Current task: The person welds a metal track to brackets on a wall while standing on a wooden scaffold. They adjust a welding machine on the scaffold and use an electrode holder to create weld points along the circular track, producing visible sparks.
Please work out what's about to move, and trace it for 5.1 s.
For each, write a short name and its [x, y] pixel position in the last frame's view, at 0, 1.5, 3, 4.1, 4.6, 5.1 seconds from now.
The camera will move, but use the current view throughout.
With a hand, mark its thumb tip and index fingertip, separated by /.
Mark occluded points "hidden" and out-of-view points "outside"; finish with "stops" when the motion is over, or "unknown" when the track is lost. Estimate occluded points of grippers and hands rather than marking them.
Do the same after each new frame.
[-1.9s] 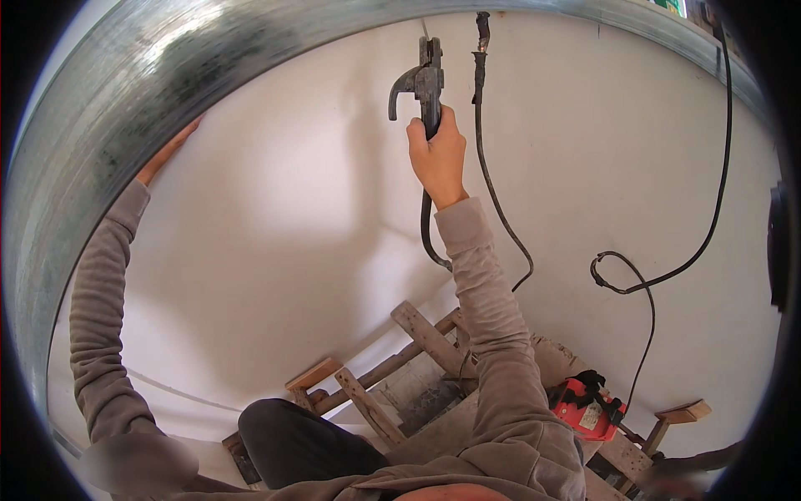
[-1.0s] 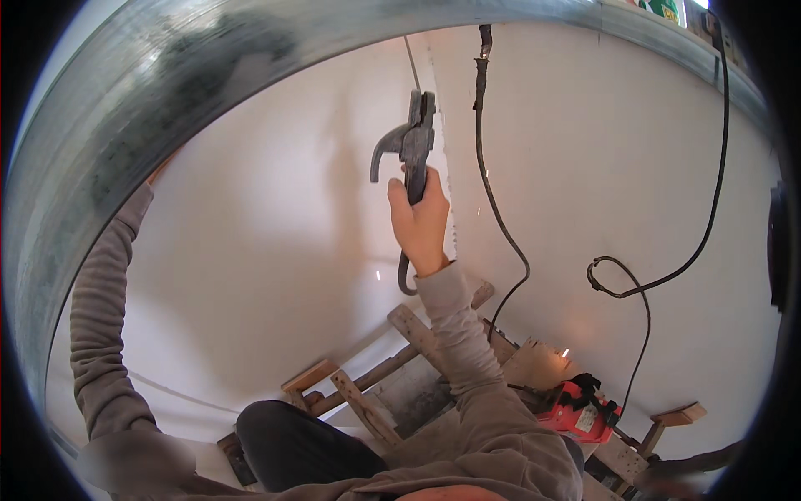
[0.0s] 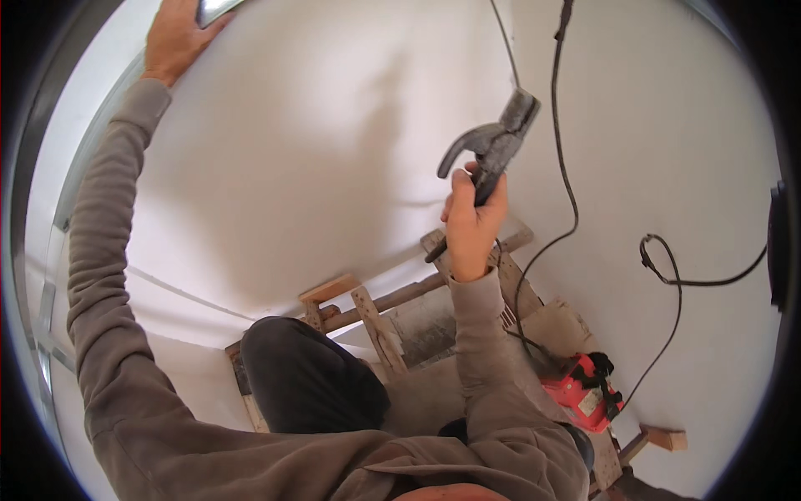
grey electrode holder with welding rod: [499, 148] [501, 44] [504, 38] [503, 37] [487, 65] [393, 52]
left hand: [233, 5]/outside [242, 6]/[209, 2] [248, 8]/[212, 2] [251, 5]/outside [249, 5]/outside [227, 29]/[223, 5]
right hand: [462, 172]/[467, 171] [481, 70]/[493, 65] [485, 62]/[495, 59] [484, 63]/[493, 60] [459, 92]/[475, 86] [357, 95]/[387, 83]

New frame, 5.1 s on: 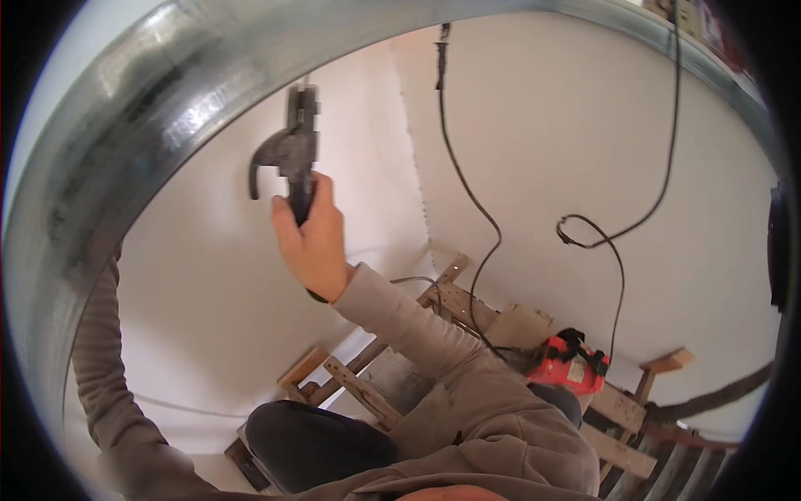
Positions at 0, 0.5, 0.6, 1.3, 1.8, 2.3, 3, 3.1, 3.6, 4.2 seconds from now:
grey electrode holder with welding rod: [297, 150] [381, 292] [385, 302] [427, 317] [477, 299] [471, 350] [484, 394] [483, 396] [476, 391] [472, 388]
left hand: [149, 148]/[140, 122] [147, 128]/[135, 111] [145, 140]/[131, 117] [96, 219]/[74, 200] [100, 209]/[80, 199] [238, 24]/[245, 9] outside outside outside outside
right hand: [278, 197]/[298, 178] [373, 322]/[385, 294] [380, 332]/[390, 305] [403, 314]/[406, 299] [461, 330]/[471, 312] [468, 385]/[479, 368] [477, 421]/[494, 405] [478, 422]/[492, 404] [473, 417]/[488, 398] [468, 415]/[486, 396]

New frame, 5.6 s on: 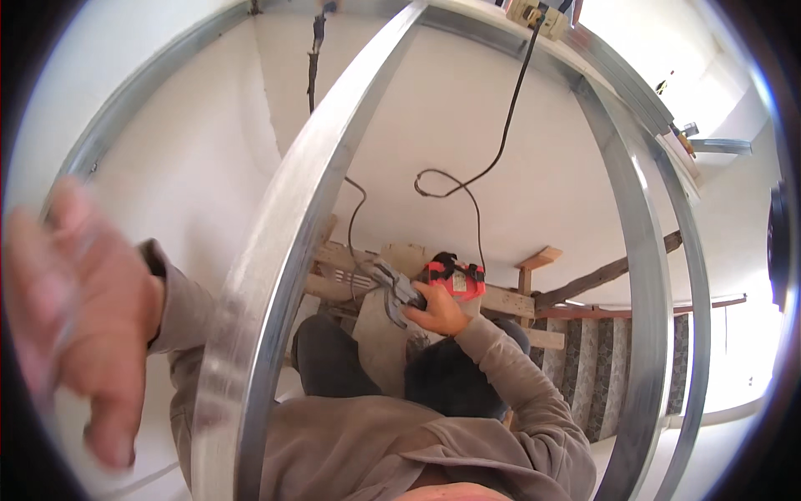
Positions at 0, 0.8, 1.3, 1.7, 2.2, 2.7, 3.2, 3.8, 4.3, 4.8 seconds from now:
grey electrode holder with welding rod: [399, 288] [402, 294] [392, 286] [386, 296] [390, 296] [392, 293] [392, 294] [397, 296] [400, 307] [397, 307]
right hand: [408, 309]/[409, 290] [407, 312]/[407, 293] [399, 306]/[406, 294] [396, 317]/[396, 292] [393, 314]/[400, 304] [401, 315]/[403, 296] [400, 315]/[400, 295] [405, 314]/[408, 296] [406, 325]/[409, 309] [405, 327]/[408, 312]

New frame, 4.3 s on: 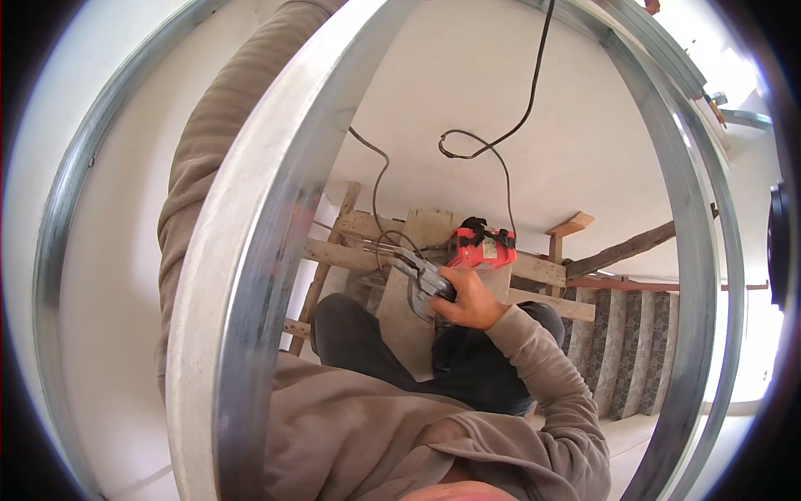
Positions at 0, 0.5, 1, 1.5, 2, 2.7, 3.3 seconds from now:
grey electrode holder with welding rod: [427, 278] [424, 278] [447, 274] [474, 283] [508, 277] [528, 260] [524, 262]
right hand: [435, 298]/[437, 280] [433, 300]/[436, 283] [447, 300]/[450, 283] [459, 308]/[461, 308] [487, 298]/[482, 297] [512, 277]/[510, 273] [502, 281]/[497, 275]

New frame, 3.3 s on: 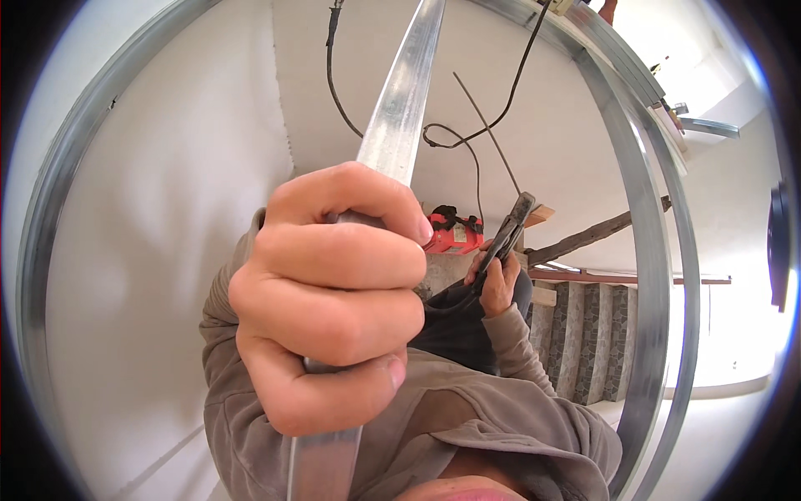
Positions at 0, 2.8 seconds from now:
grey electrode holder with welding rod: [507, 233] [302, 243]
left hand: [414, 308]/[383, 372] [296, 427]/[270, 474]
right hand: [488, 251]/[482, 246] [339, 191]/[345, 184]

